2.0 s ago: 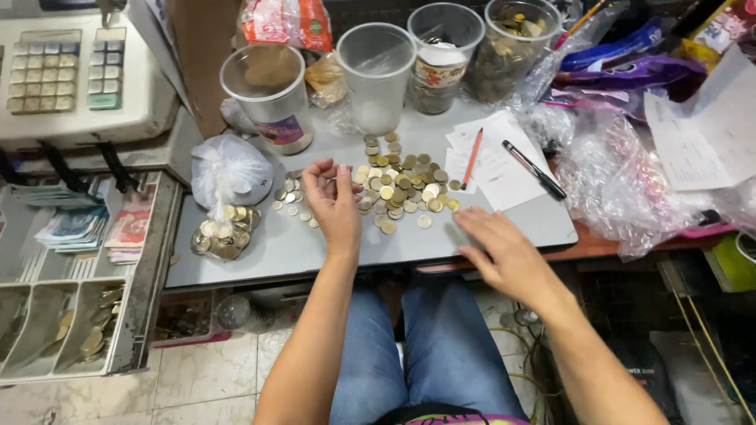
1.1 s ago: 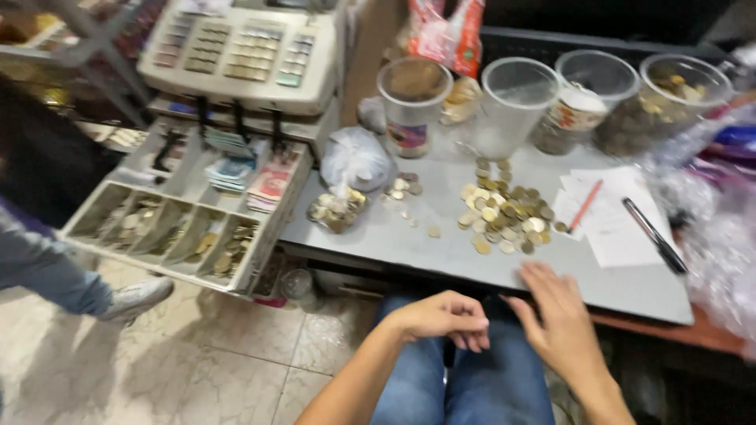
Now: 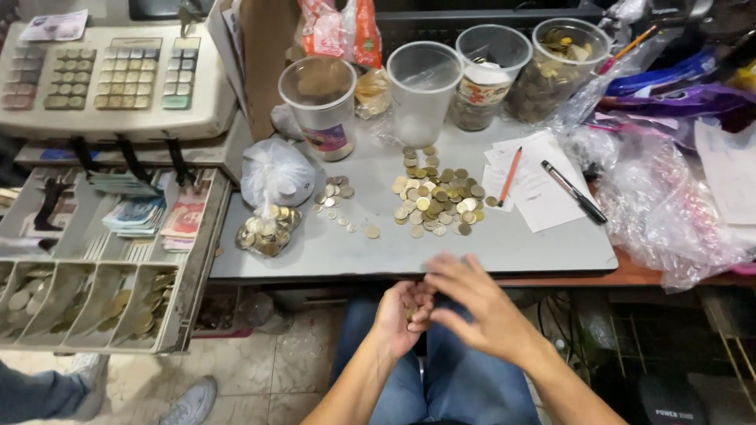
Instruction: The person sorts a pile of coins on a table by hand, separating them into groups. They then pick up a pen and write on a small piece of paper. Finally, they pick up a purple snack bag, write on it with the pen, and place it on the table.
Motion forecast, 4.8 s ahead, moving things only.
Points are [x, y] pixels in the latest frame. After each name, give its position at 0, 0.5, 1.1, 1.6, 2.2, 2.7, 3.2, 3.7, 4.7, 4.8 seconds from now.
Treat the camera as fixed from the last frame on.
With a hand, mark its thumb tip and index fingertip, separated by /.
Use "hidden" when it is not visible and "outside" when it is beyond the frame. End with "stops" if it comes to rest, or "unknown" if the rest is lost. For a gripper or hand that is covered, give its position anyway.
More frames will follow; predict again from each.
left hand: [417, 282]/[432, 289] [407, 283]/[417, 288] [420, 302]/[424, 288] [434, 220]/[441, 210] [417, 283]/[423, 295] [409, 286]/[419, 283] [408, 283]/[422, 290] [419, 282]/[431, 289] [411, 274]/[425, 282] [413, 277]/[422, 287]
right hand: [432, 317]/[424, 278] [445, 264]/[456, 219] [441, 269]/[428, 239] [474, 256]/[474, 232] [437, 308]/[429, 286] [443, 277]/[452, 244] [445, 276]/[462, 229] [430, 287]/[431, 241] [430, 306]/[424, 263] [426, 286]/[428, 234]

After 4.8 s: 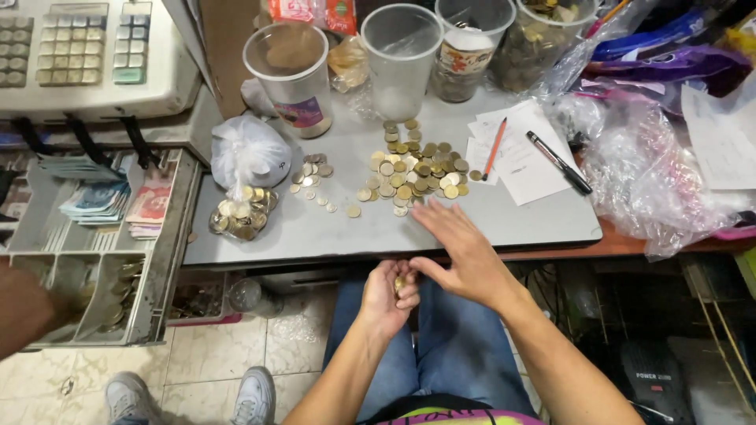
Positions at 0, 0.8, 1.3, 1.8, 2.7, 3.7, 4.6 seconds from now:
handful of gold coins: [399, 284] [408, 292] [414, 289] [410, 291] [402, 295] [402, 287] [402, 286]
left hand: [397, 257]/[406, 266] [410, 261]/[423, 270] [424, 260]/[432, 286] [434, 203]/[428, 190] [409, 262]/[421, 271] [407, 261]/[418, 270] [408, 261]/[423, 266]
right hand: [407, 265]/[408, 211] [426, 293]/[416, 257] [433, 275]/[430, 237] [451, 228]/[463, 183] [443, 258]/[450, 208] [412, 302]/[401, 260] [422, 261]/[428, 209]

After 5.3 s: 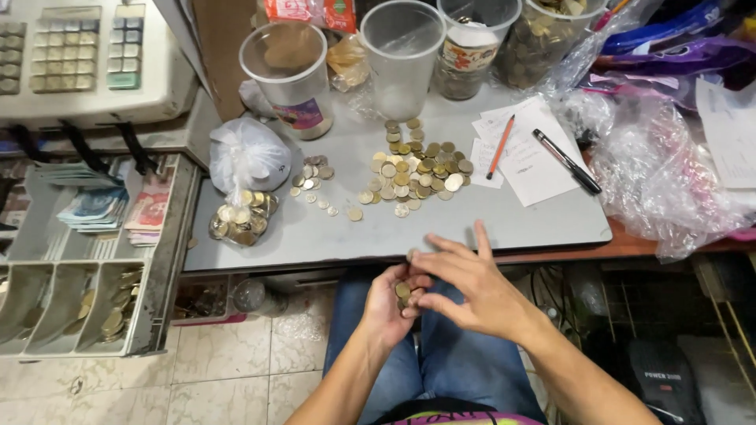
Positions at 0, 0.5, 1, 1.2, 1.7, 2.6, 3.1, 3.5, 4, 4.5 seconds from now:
orange pencil: [501, 146] [501, 146] [501, 146] [501, 146] [501, 146] [501, 146] [515, 135] [529, 137] stops
right hand: [417, 303]/[409, 265] [426, 292]/[423, 247] [429, 287]/[425, 250] [417, 278]/[416, 234] [427, 255]/[438, 196] [448, 236]/[451, 194] [465, 199]/[474, 159] [444, 263]/[436, 232] [435, 275]/[428, 240] [439, 255]/[447, 207]

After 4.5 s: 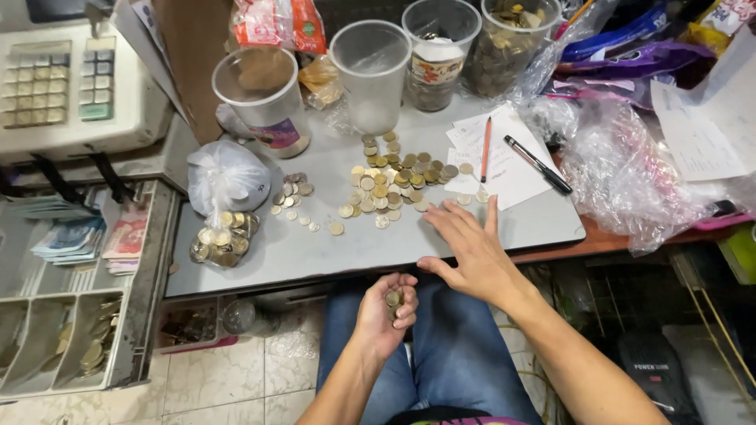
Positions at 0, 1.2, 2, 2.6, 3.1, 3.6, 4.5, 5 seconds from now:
right hand: [420, 264]/[424, 216] [423, 298]/[411, 247] [419, 242]/[427, 190] [452, 204]/[456, 181] [436, 222]/[432, 202] [425, 288]/[420, 270] [407, 254]/[412, 197] [391, 269]/[387, 217]

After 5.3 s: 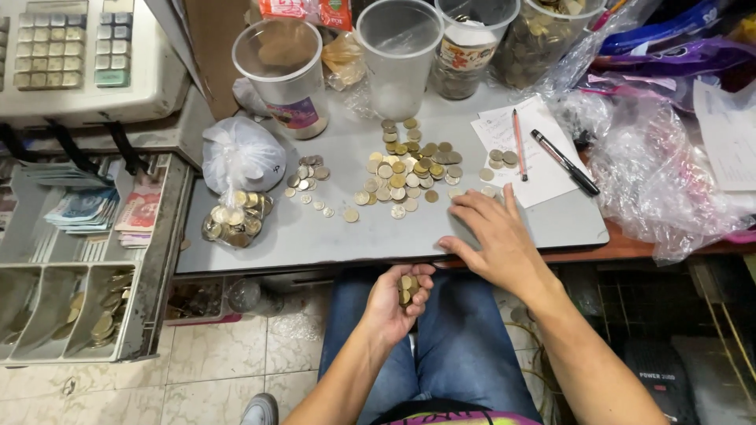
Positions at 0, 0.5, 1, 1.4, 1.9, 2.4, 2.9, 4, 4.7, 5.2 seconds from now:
right hand: [441, 242]/[450, 210] [420, 282]/[414, 237] [431, 299]/[420, 252] [442, 233]/[441, 192] [408, 259]/[409, 203] [427, 245]/[430, 195] [429, 235]/[428, 190] [438, 258]/[435, 203] [432, 274]/[425, 247] [433, 266]/[425, 231]

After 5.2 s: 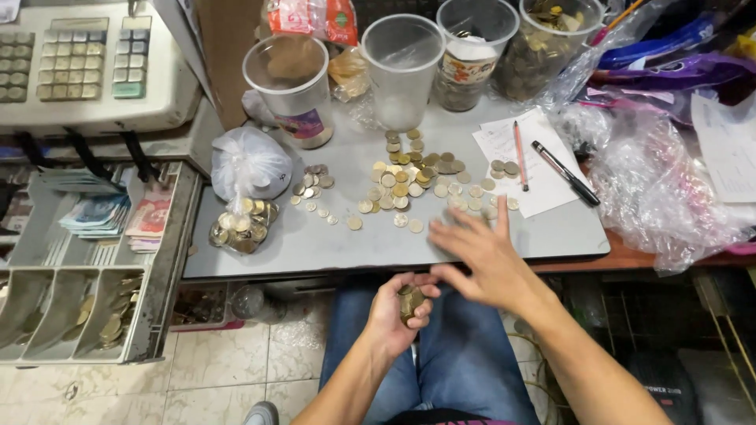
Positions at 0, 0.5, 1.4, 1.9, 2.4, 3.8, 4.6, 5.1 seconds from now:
right hand: [434, 272]/[427, 237] [409, 247]/[410, 201] [401, 260]/[407, 202] [405, 278]/[394, 239] [429, 216]/[432, 171] [449, 277]/[453, 227] [439, 320]/[436, 269] [424, 280]/[427, 218]

